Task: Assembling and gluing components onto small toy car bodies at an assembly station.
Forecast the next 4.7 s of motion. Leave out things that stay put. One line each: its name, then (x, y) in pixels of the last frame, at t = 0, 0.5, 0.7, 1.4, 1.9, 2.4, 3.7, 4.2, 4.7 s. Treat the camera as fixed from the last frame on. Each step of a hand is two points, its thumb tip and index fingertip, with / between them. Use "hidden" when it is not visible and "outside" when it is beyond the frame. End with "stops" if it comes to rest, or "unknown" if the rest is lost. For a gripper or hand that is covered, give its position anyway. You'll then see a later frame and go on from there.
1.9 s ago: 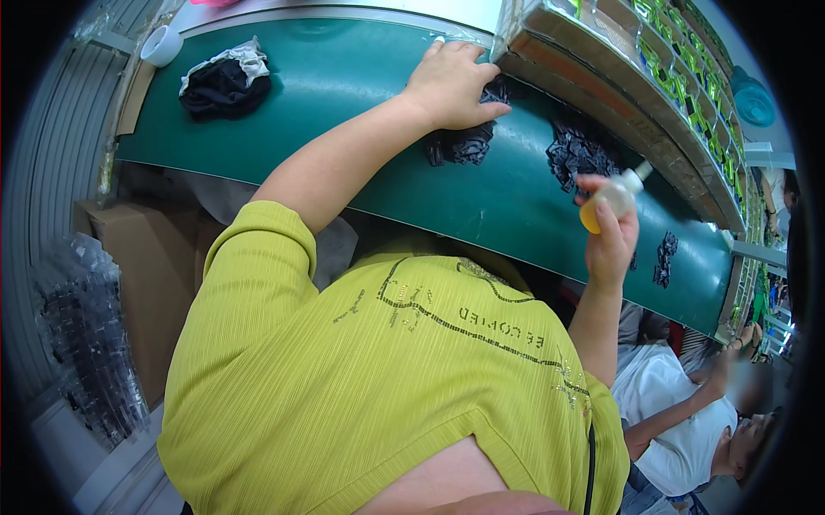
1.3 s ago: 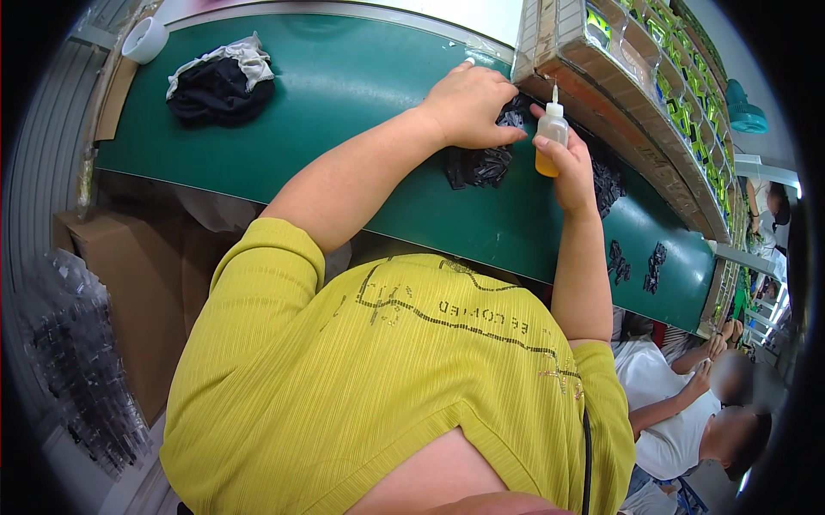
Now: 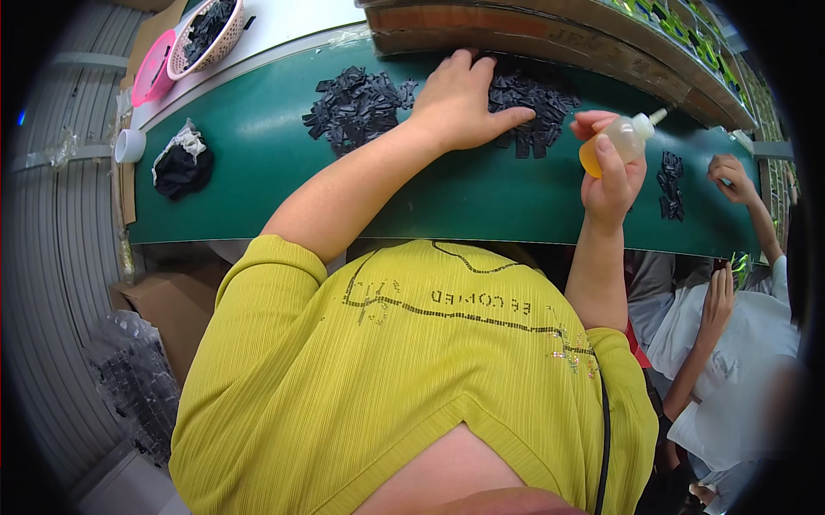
glue squeeze bottle with amber liquid: (614, 145) (612, 137) (632, 155) (576, 215) (570, 223) (659, 222) (678, 229) (694, 254) (649, 251)
small black plastic piece: hidden hidden hidden hidden hidden hidden hidden (439, 118) (541, 211)
left hand: (526, 115)/(492, 61) (541, 146)/(525, 79) (537, 147)/(525, 85) (526, 159)/(518, 145) (514, 148)/(500, 136) (575, 193)/(571, 169) (417, 95)/(400, 73) (444, 111)/(444, 101) (536, 217)/(538, 206)
right hand: (602, 139)/(598, 118) (599, 122)/(598, 98) (635, 147)/(620, 129) (589, 220)/(586, 193) (570, 235)/(578, 202) (658, 253)/(662, 210) (693, 247)/(687, 211) (711, 275)/(699, 235) (645, 260)/(652, 221)

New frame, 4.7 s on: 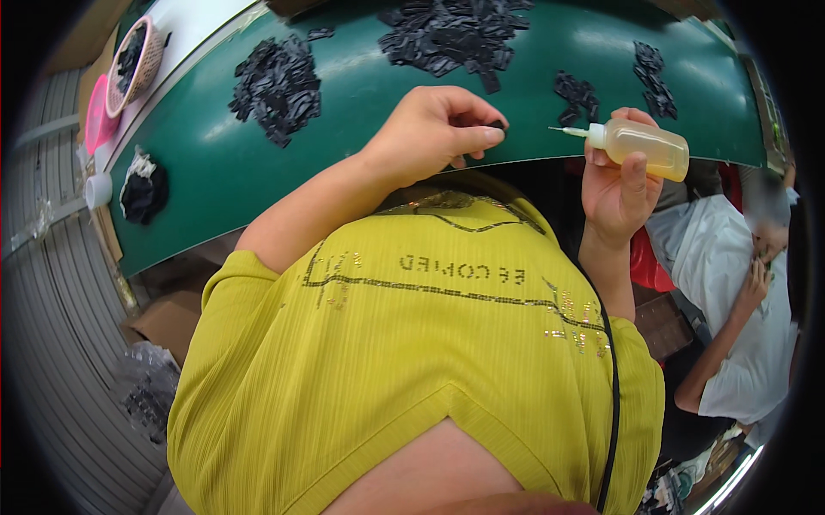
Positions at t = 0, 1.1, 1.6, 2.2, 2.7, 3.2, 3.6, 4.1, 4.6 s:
glue squeeze bottle with amber liquid: (642, 148) (564, 114) (560, 114) (561, 115) (573, 109) (560, 125) (555, 121) (679, 144) (650, 136)
small black plastic piece: (499, 127) (479, 124) (479, 126) (479, 126) (478, 127) (478, 127) (477, 128) (548, 90) hidden
left hand: (494, 135)/(496, 123) (478, 134)/(475, 121) stops
right hand: (639, 160)/(636, 112) (540, 110)/(547, 97) (536, 109)/(541, 97) (534, 109)/(540, 98) (547, 105)/(554, 94) (538, 125)/(547, 105) (529, 121)/(536, 105) (694, 154)/(672, 117) (663, 146)/(637, 109)

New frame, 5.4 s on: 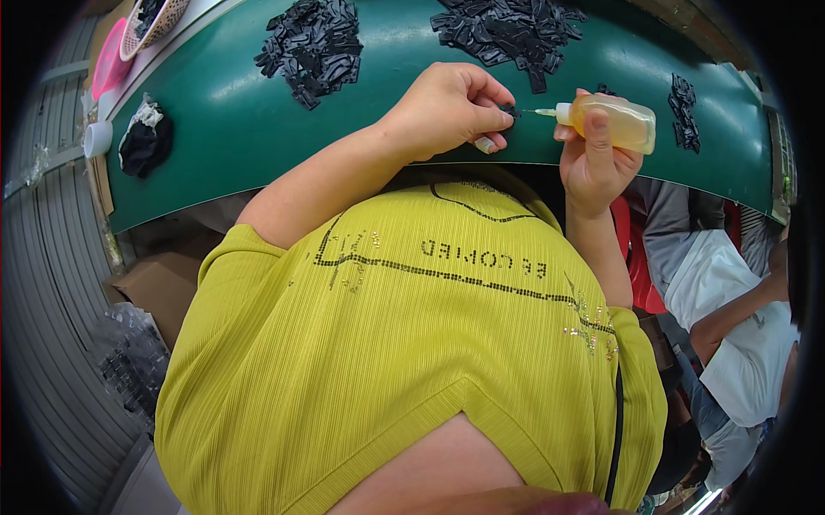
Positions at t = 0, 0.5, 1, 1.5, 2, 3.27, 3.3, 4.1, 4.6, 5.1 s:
glue squeeze bottle with amber liquid: (612, 122) (600, 118) (616, 124) (591, 131) (689, 190) (639, 152) (637, 153) (703, 235) stops
small black plastic piece: (508, 111) (510, 117) (508, 115) (509, 119) (536, 111) hidden hidden hidden hidden hidden
left hand: (510, 119)/(508, 106) (511, 125)/(506, 112) (509, 121)/(506, 111) (509, 119)/(505, 112) (534, 114)/(534, 100) (352, 9)/(338, 5) (355, 7)/(338, 1) (628, 138)/(640, 117) (656, 125)/(658, 83) (675, 132)/(667, 89)
right hand: (596, 115)/(598, 100) (581, 108)/(582, 99) (601, 115)/(603, 104) (570, 123)/(573, 115) (691, 195)/(684, 161) (638, 159)/(643, 139) (638, 159)/(642, 139) (706, 246)/(703, 214) stops

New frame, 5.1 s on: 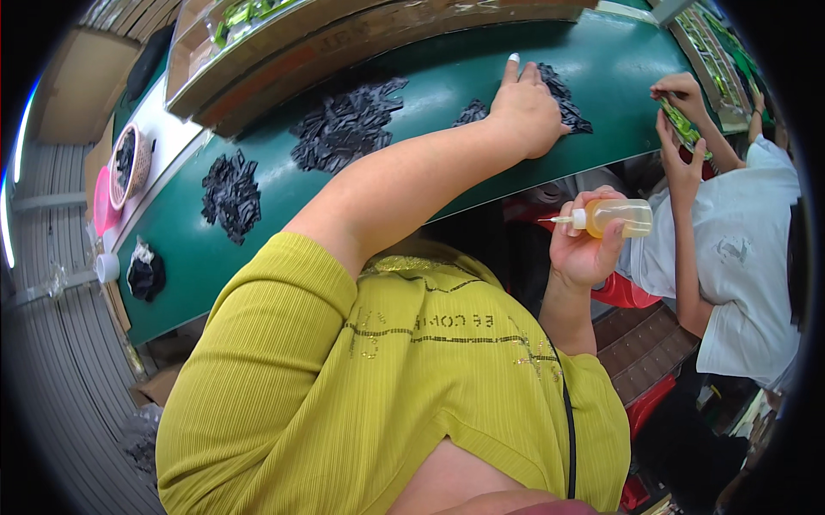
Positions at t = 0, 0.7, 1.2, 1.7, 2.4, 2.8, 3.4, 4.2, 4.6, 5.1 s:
glue squeeze bottle with amber liquid: (616, 219) (545, 165) (470, 142) (432, 143) (401, 166) (397, 166) (400, 176) (528, 202) (554, 202) (463, 175)
small black plastic piece: hidden (271, 157) (259, 174) (334, 194) (367, 196) (367, 197) (365, 197) (440, 161) hidden hidden
small black plastic piece: hidden hidden hidden hidden hidden hidden hidden hidden (305, 224) (317, 211)
left hand: (562, 126)/(538, 88) (269, 161)/(258, 154) (257, 176)/(260, 165) (328, 200)/(335, 177) (363, 205)/(366, 193) (364, 205)/(366, 195) (361, 199)/(364, 188) (434, 160)/(430, 150) (352, 141)/(345, 135) (318, 217)/(307, 213)
right hand: (624, 226)/(607, 194) (558, 178)/(528, 141) (483, 142)/(449, 124) (436, 143)/(415, 122) (381, 167)/(382, 160) (376, 167)/(380, 160) (381, 181)/(385, 167) (532, 206)/(510, 170) (559, 212)/(535, 172) (462, 183)/(446, 151)

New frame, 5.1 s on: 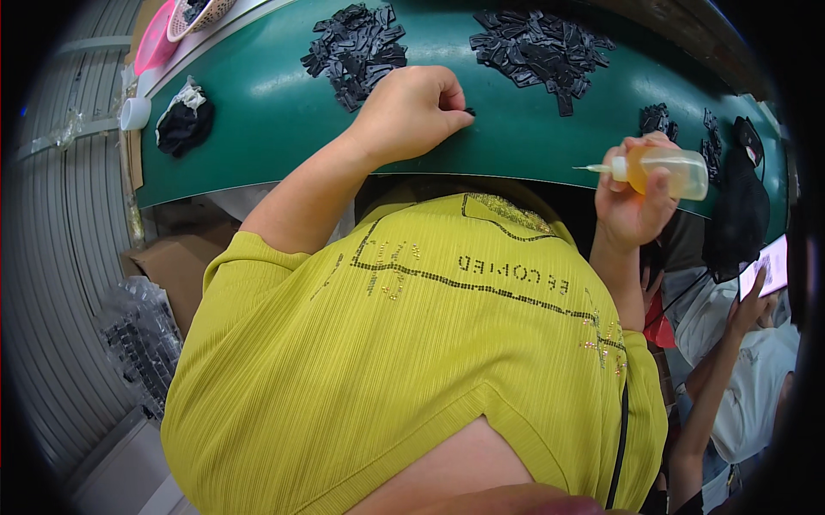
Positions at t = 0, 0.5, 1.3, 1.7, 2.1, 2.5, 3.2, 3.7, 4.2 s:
glue squeeze bottle with amber liquid: (665, 171) (639, 125) (603, 112) (619, 116) (598, 123) (604, 119) (717, 228) (681, 100) outside
small black plastic piece: (469, 113) (518, 123) (521, 117) (520, 117) (519, 121) (521, 119) hidden hidden hidden
left hand: (464, 120)/(449, 111) (519, 120)/(515, 109) (521, 126)/(519, 112) (521, 125)/(517, 111) (520, 123)/(516, 110) (521, 120)/(516, 106) (646, 140)/(632, 126) (404, 28)/(391, 18) (312, 65)/(305, 62)
right hand: (665, 179)/(655, 140) (630, 117)/(628, 100) (578, 100)/(581, 97) (602, 107)/(602, 99) (578, 116)/(577, 106) (592, 111)/(593, 102) (720, 227)/(711, 200) (701, 105)/(664, 76) outside

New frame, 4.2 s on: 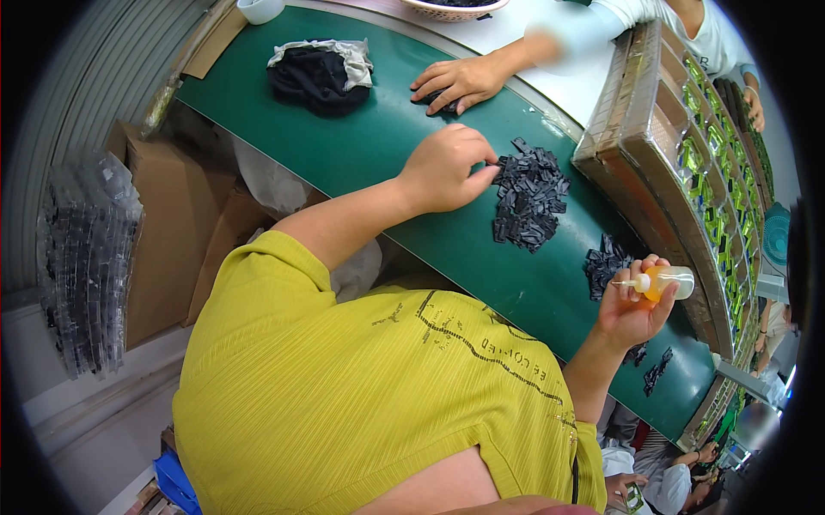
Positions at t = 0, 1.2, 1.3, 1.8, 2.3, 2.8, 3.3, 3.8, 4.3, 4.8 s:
glue squeeze bottle with amber liquid: (668, 283) (655, 261) (656, 262) (656, 261) (656, 260) (665, 268) (678, 297) stops
left hand: (491, 170)/(488, 161) (438, 145)/(422, 93) (442, 146)/(425, 93) (478, 130)/(496, 97) (472, 132)/(466, 94) (501, 202)/(500, 168) (494, 153)/(493, 147) (484, 121)/(481, 114) (504, 147)/(513, 142) (495, 145)/(492, 142)
right hand: (678, 289)/(662, 260) (667, 263)/(650, 240) (667, 263)/(649, 240) (666, 265)/(651, 241) (666, 266)/(651, 240) (675, 275)/(662, 247) (688, 305)/(679, 276) (685, 297)/(675, 269) unknown

